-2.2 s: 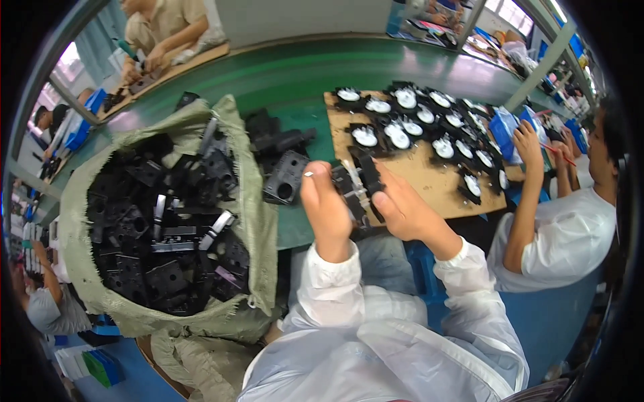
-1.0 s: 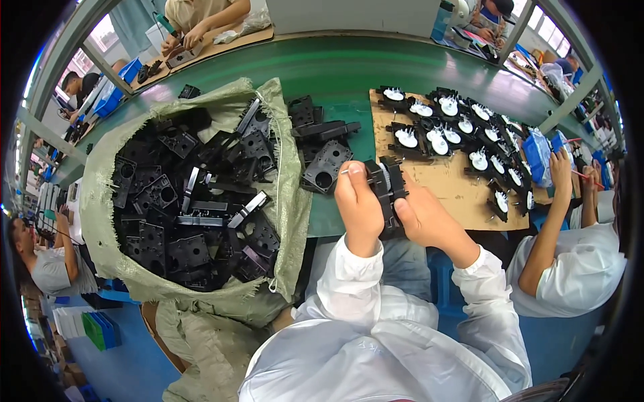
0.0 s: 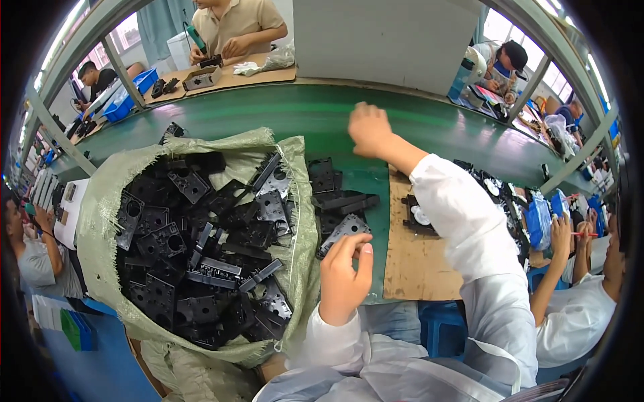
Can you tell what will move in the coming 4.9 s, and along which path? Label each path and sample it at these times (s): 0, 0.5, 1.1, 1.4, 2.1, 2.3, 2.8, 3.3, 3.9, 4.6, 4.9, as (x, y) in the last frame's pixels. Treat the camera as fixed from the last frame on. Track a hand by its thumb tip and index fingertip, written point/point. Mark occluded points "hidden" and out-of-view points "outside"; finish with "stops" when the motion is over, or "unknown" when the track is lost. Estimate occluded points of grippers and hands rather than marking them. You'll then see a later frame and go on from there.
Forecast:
black base with white gears: (398, 175) (367, 146) (367, 146) (367, 146) (367, 146) (367, 146) (367, 146) hidden hidden hidden hidden
black plastic cover: (402, 171) (365, 141) (365, 141) (365, 141) (365, 141) (365, 141) (365, 141) hidden hidden hidden hidden
black base with white gears: (420, 216) (420, 216) (412, 221) (405, 267) (402, 273) (407, 276) (405, 279) (416, 162) (410, 135) (375, 144) (375, 144)
black plastic cover: (321, 172) (337, 165) (482, 232) (449, 250) (425, 267) (424, 267) (415, 278) (424, 161) (411, 131) (374, 140) (374, 140)
black base with white gears: (421, 175) (421, 175) (421, 175) (421, 175) (421, 175) (421, 175) (421, 175) (407, 174) (397, 174) (325, 261) (291, 278)
black plastic cover: (344, 202) (344, 202) (344, 202) (344, 202) (344, 202) (344, 202) (344, 202) (344, 202) (344, 202) (344, 202) (334, 191)
left hand: (367, 249)/(369, 240) (398, 252)/(398, 247) (399, 230)/(394, 231) (385, 237)/(388, 238) (370, 238)/(384, 241) (376, 239)/(388, 243) (380, 244)/(390, 245) (405, 243)/(412, 234) (410, 185)/(407, 186) (286, 275)/(291, 264) (257, 281)/(268, 271)
right hand: (360, 145)/(358, 125) (355, 168)/(330, 152) (489, 212)/(465, 217) (462, 229)/(434, 238) (425, 249)/(409, 246) (425, 247)/(411, 243) (416, 257)/(408, 250) (426, 142)/(423, 154) (406, 122)/(412, 121) (357, 184)/(346, 171) (338, 184)/(333, 172)

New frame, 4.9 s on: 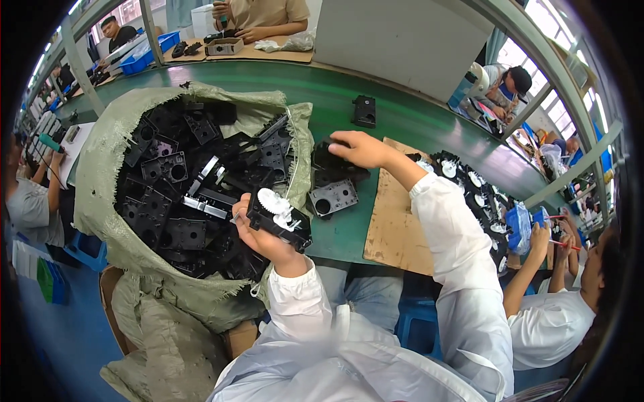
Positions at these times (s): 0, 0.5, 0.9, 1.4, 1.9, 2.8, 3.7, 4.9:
black base with white gears: (279, 218) (328, 215) (350, 218) (356, 218) (361, 221) (385, 136) (373, 104) (373, 104)
black plastic cover: (328, 155) (405, 166) (384, 210) (377, 217) (375, 218) (392, 136) (374, 102) (374, 102)
black base with white gears: hidden hidden hidden hidden (436, 234) (436, 234) (436, 234) (424, 249)
black plastic cover: (327, 148) (327, 148) (327, 148) (327, 148) (327, 148) (327, 148) (327, 132) (475, 224)
left hand: (248, 214)/(259, 206) (292, 196)/(303, 196) (319, 196)/(329, 198) (325, 195)/(335, 196) (333, 195)/(344, 202) (364, 199)/(367, 191) (400, 233)/(395, 234) (416, 240)/(411, 243)
right hand: (332, 151)/(329, 141) (403, 151)/(385, 152) (391, 199)/(371, 176) (379, 207)/(364, 180) (378, 207)/(365, 182) (394, 127)/(386, 133) (348, 139)/(335, 121) (477, 235)/(461, 217)

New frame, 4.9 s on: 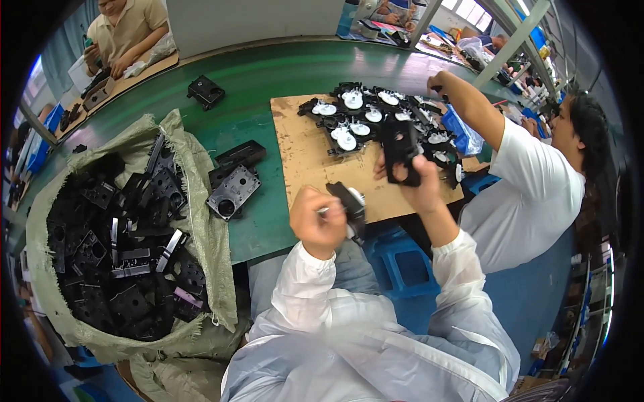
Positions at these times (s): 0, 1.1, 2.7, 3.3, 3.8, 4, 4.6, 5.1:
black base with white gears: (348, 209) (293, 211) (267, 74) (240, 68) stops
black plastic cover: (401, 153) (308, 199) (269, 69) (241, 64) stops
black base with white gears: (322, 110) (322, 110) (322, 110) (322, 110) (322, 110) (322, 110) (341, 100) (345, 76)
black plastic cover: (241, 156) (241, 156) (241, 156) (241, 156) (270, 104) (383, 76) (436, 161) (433, 163)
left hand: (338, 198)/(335, 204) (263, 185)/(277, 189) (290, 185)/(291, 172) (301, 193)/(302, 186) (318, 186)/(314, 184) (332, 165)/(325, 166) (355, 112)/(334, 95) (340, 85)/(312, 76)
right hand: (413, 160)/(386, 146) (329, 201)/(317, 176) (280, 76)/(288, 83) (264, 139)/(232, 119) (291, 124)/(275, 84) (381, 106)/(398, 64) (430, 181)/(453, 151) (427, 185)/(452, 155)

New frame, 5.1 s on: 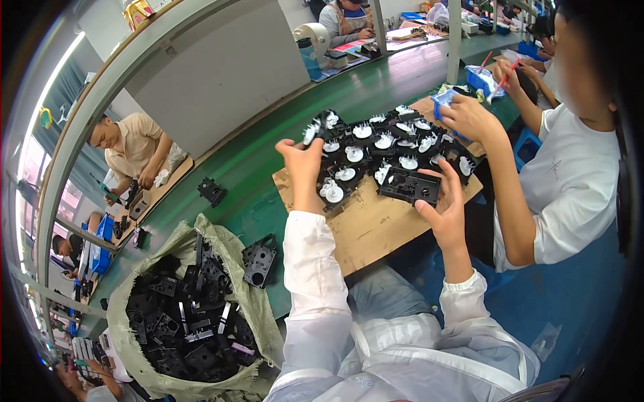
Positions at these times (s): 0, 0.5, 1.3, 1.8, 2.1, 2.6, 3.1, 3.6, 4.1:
black base with white gears: (320, 129) (269, 211) (274, 271) (283, 273) (284, 274) (282, 275) (283, 275) (292, 271) (286, 275)
black plastic cover: (410, 186) (341, 206) (291, 264) (277, 272) (275, 274) (270, 277) (267, 280) (273, 278) (279, 278)
left hand: (317, 141)/(293, 144) (252, 243)/(259, 211) (247, 277)/(255, 253) (263, 263)/(271, 249) (269, 261)/(274, 249) (268, 260)/(274, 248) (272, 256)/(280, 246) (277, 252)/(289, 243) (277, 251)/(288, 243)
right hand: (420, 205)/(438, 161) (363, 220)/(375, 168) (315, 253)/(303, 203) (298, 257)/(283, 217) (297, 258)/(283, 218) (300, 259)/(286, 216) (298, 259)/(284, 219) (299, 251)/(285, 222) (301, 244)/(291, 220)

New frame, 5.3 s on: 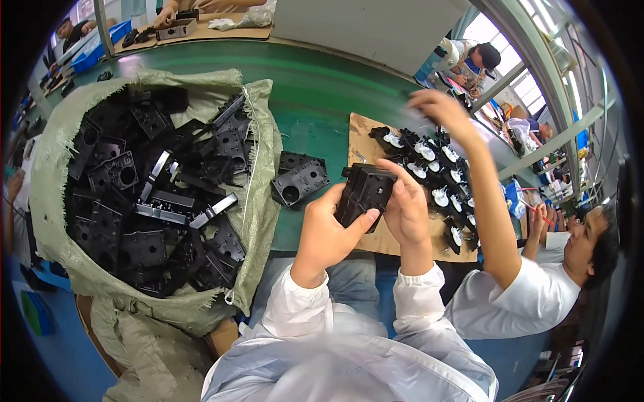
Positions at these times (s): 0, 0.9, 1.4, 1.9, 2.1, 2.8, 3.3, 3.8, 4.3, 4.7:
black base with white gears: (357, 196) (318, 91) (355, 78) stops
black plastic cover: (368, 198) (319, 88) (320, 75) stops
black base with white gears: (390, 140) (390, 140) (390, 140) (363, 135) (359, 131) (354, 199) (362, 206) (369, 208) (379, 211) (380, 212)
black plastic cover: (301, 182) (301, 182) (392, 188) (446, 209) (445, 212) (418, 205) (405, 204) (408, 206) (402, 207) (400, 208)
left hand: (370, 218)/(362, 196) (301, 205)/(285, 173) (376, 192)/(362, 169) (364, 159)/(354, 165) (356, 151)/(348, 155) (312, 169)/(327, 170) (324, 173)/(337, 181) (328, 174)/(341, 184) (340, 177)/(348, 184) (338, 180)/(347, 186)
right hand: (397, 182)/(382, 160) (329, 79)/(339, 85) (393, 215)/(390, 177) (422, 225)/(434, 183) (418, 231)/(434, 189) (405, 212)/(405, 183) (390, 206)/(388, 177) (392, 207)/(388, 179) (389, 205)/(384, 181) (386, 205)/(380, 182)

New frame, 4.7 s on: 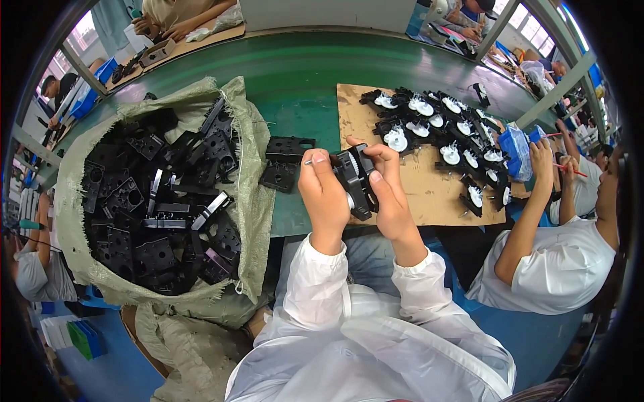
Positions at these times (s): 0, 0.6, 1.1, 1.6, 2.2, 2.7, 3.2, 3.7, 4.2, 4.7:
black base with white gears: (351, 185) (330, 199) (300, 212) (310, 55) (283, 53) stops
black plastic cover: (365, 178) (342, 193) (311, 208) (311, 50) (284, 50) stops
black plastic cover: (290, 149) (290, 149) (290, 149) (290, 149) (291, 145) (477, 103) (483, 155) (445, 124) (451, 125) (447, 139)
black base with white gears: (382, 102) (382, 102) (382, 102) (382, 102) (382, 102) (382, 102) (382, 102) (380, 101) (385, 100) (408, 128)
left hand: (319, 158)/(334, 161) (313, 169)/(330, 172) (305, 171)/(326, 174) (300, 171)/(307, 175) (286, 175)/(301, 195) (402, 152)/(391, 153) (411, 129)/(394, 124) (379, 88)/(371, 93) (388, 81)/(381, 84) (390, 143)/(373, 103)
right hand: (374, 175)/(364, 150) (364, 190)/(350, 164) (348, 209)/(341, 159) (323, 58)/(322, 35) (311, 160)/(282, 122) (460, 124)/(484, 88) (476, 169)/(492, 142) (443, 126)/(432, 122) (450, 130)/(442, 121) (451, 159)/(438, 111)

